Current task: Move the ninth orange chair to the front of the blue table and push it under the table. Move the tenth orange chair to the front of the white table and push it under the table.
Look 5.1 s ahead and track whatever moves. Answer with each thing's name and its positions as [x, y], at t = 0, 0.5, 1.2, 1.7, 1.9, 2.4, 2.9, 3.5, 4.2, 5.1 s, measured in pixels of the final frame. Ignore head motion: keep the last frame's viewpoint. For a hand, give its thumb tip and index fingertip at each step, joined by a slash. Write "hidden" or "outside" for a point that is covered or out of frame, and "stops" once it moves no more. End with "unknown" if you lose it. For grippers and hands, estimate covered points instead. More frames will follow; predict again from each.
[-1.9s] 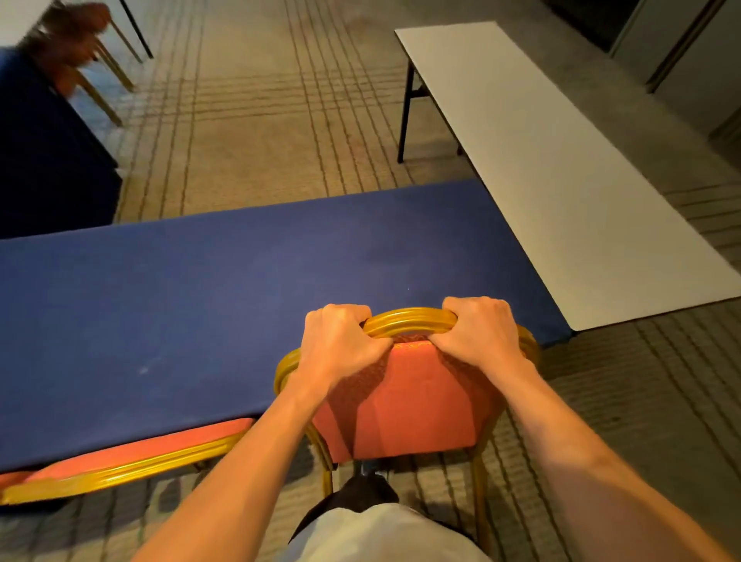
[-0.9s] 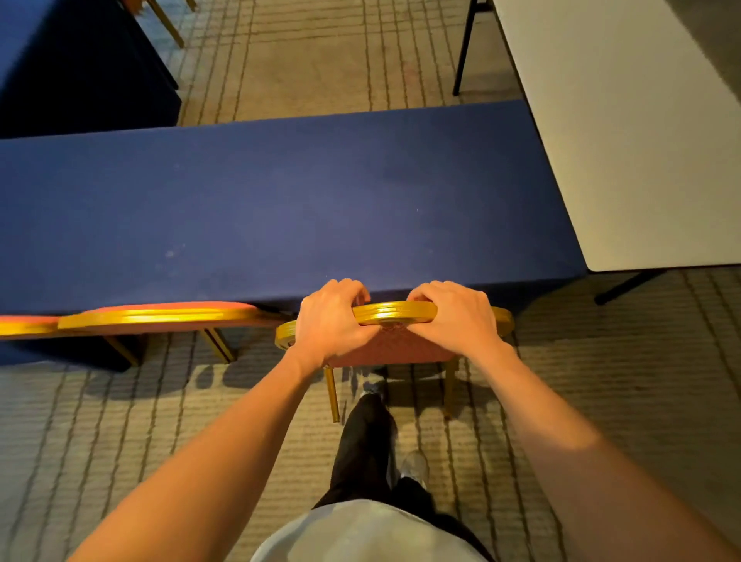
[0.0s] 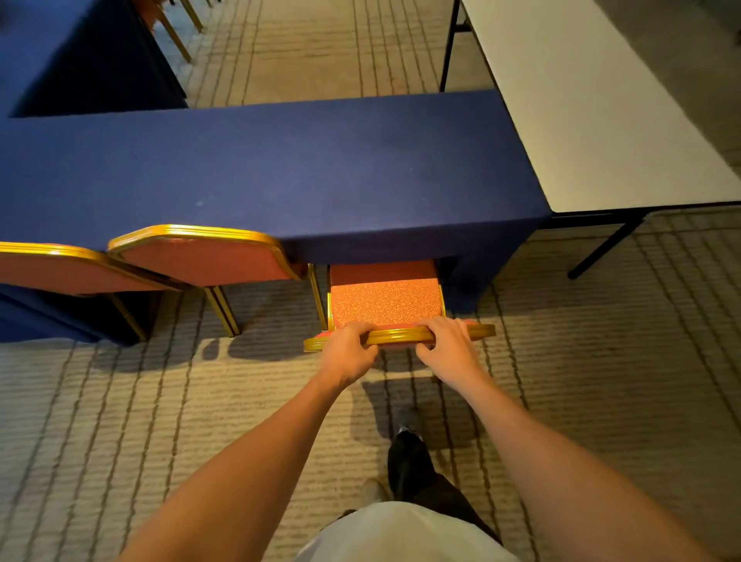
orange chair with gold frame: [391, 319] [391, 327] [386, 291] [392, 229] [391, 211] [393, 202] [384, 203] hidden hidden hidden
left hand: [376, 348]/[380, 331] [365, 347]/[372, 354] [367, 298]/[371, 299] [365, 230]/[368, 237] [366, 216]/[368, 222] [356, 202]/[370, 222] [130, 216]/[158, 217] outside outside outside
right hand: [415, 343]/[413, 324] [421, 348]/[411, 354] [426, 292]/[430, 300] [423, 224]/[427, 232] [423, 206]/[425, 216] [422, 199]/[415, 213] [192, 165]/[186, 184] outside outside outside

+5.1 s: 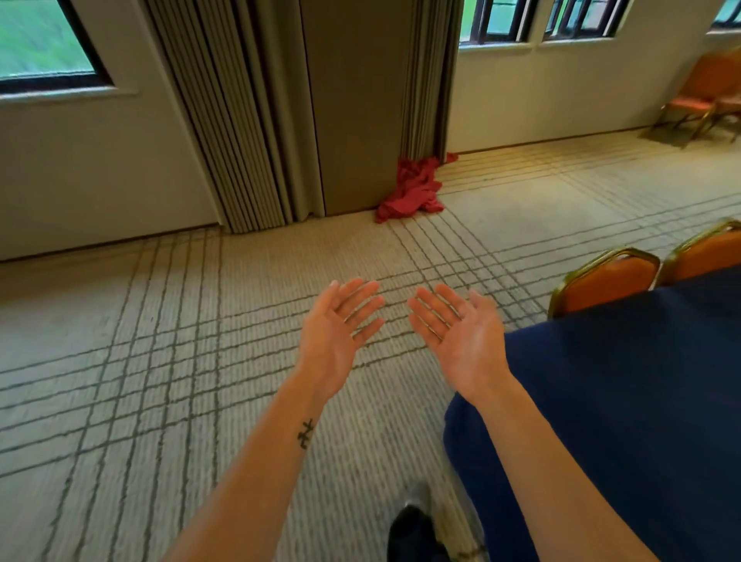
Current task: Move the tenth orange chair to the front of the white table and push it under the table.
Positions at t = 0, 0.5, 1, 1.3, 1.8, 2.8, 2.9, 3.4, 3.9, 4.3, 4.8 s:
left hand: [339, 284]/[366, 282] [344, 165]/[360, 169] [362, 122]/[374, 126] [402, 97]/[414, 101] [462, 79]/[472, 83] [536, 60]/[543, 66] [545, 61]/[552, 67] [573, 52]/[578, 57] [599, 39]/[605, 43] [621, 43]/[626, 47] [641, 40]/[646, 43]
right hand: [468, 292]/[437, 289] [422, 172]/[405, 175] [417, 129]/[407, 133] [449, 108]/[440, 111] [505, 90]/[497, 93] [566, 70]/[561, 72] [575, 71]/[570, 74] [599, 60]/[595, 62] [622, 46]/[619, 48] [641, 51]/[638, 53] [660, 46]/[656, 48]

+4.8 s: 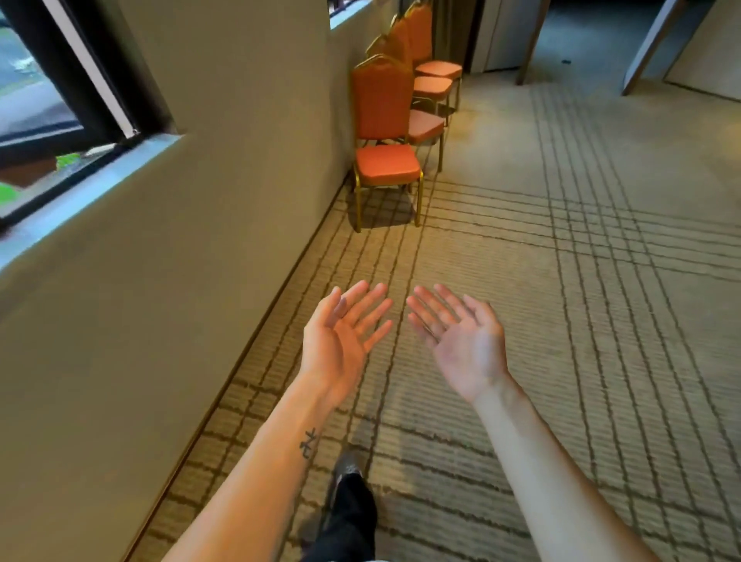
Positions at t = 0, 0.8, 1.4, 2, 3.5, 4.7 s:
orange chair with gold frame: [386, 137] [386, 137] [386, 137] [386, 137] [380, 132] [389, 158]
left hand: [343, 291]/[371, 285] [358, 94]/[372, 101] [348, 57]/[358, 63] [362, 25]/[369, 32] [390, 38]/[393, 48] [408, 74]/[415, 74]
right hand: [458, 298]/[431, 291] [412, 95]/[400, 98] [391, 58]/[383, 64] [392, 40]/[387, 44] [390, 49]/[386, 49] [401, 70]/[403, 67]

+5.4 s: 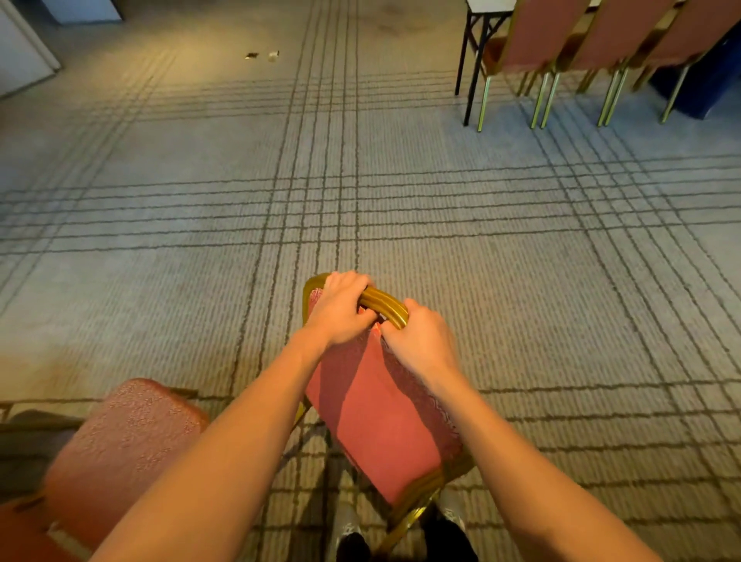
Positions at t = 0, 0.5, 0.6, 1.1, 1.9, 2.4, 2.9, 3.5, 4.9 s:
orange chair with gold frame: [380, 400] [373, 369] [386, 363] [407, 362] [428, 362] [418, 343] [407, 296] [389, 196] [384, 53]
left hand: [374, 309]/[369, 299] [352, 265]/[345, 259] [359, 260]/[348, 257] [380, 270]/[363, 269] [412, 282]/[395, 273] [417, 233]/[403, 236] [391, 175]/[380, 181] [378, 72]/[366, 78] outside
right hand: [388, 323]/[397, 324] [365, 267]/[378, 265] [374, 260]/[390, 256] [401, 272]/[427, 272] [455, 282]/[467, 276] [448, 234]/[462, 234] [421, 173]/[430, 174] [394, 71]/[408, 75] outside

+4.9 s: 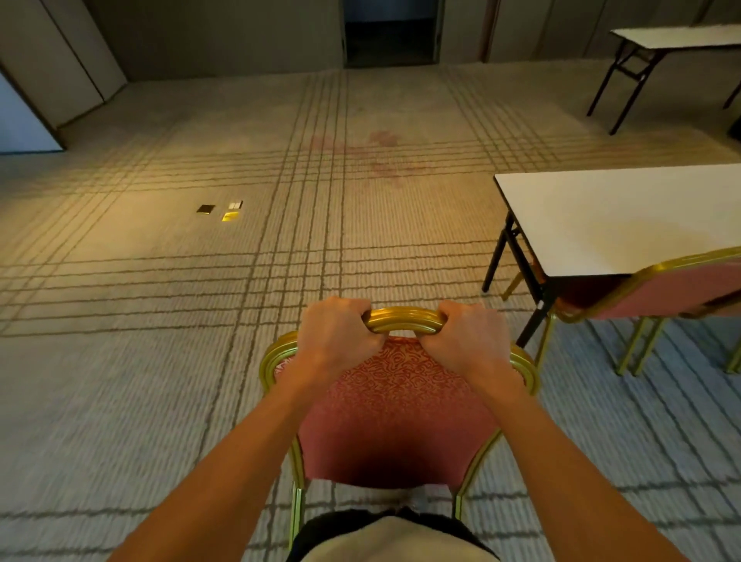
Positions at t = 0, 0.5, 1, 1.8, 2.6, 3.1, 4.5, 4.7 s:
orange chair with gold frame: [394, 411] [402, 238] [401, 142] [421, 82] [450, 50] [464, 33] [496, 4] outside
left hand: [382, 325]/[359, 331] [390, 196]/[375, 194] [398, 109]/[385, 107] [417, 64]/[409, 65] [450, 35]/[444, 36] [463, 24]/[457, 21] outside outside
right hand: [419, 327]/[443, 334] [414, 187]/[430, 192] [415, 109]/[428, 113] [432, 60]/[440, 62] [460, 36]/[467, 39] [473, 20]/[478, 22] outside outside

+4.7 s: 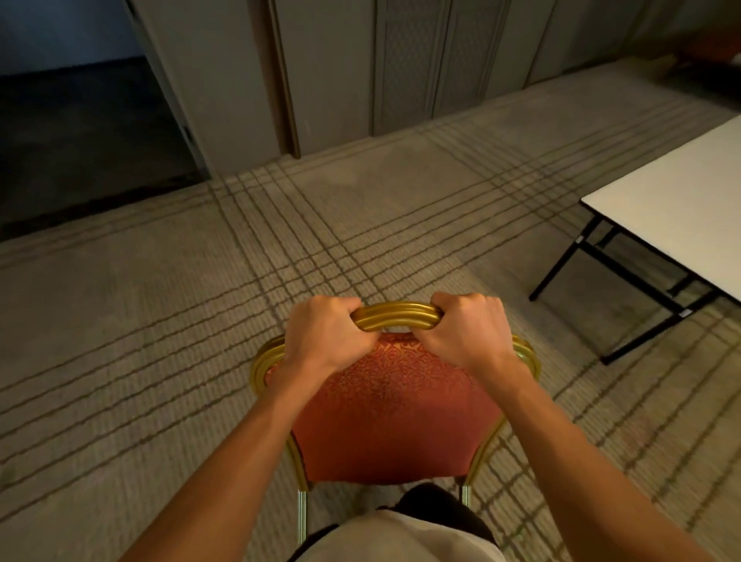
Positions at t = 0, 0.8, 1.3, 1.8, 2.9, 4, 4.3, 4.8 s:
orange chair with gold frame: [391, 408] [412, 162] [432, 104] [479, 76] [560, 37] [654, 32] [685, 35] [728, 48]
left hand: [382, 320]/[347, 331] [410, 123]/[393, 126] [434, 77]/[422, 78] [489, 52]/[477, 52] [573, 24]/[565, 21] [669, 27]/[663, 23] [705, 31]/[701, 26] outside
right hand: [415, 312]/[441, 327] [429, 121]/[446, 125] [451, 74]/[462, 84] [500, 59]/[509, 61] [582, 26]/[588, 30] [676, 29]/[679, 30] [707, 36]/[710, 34] outside

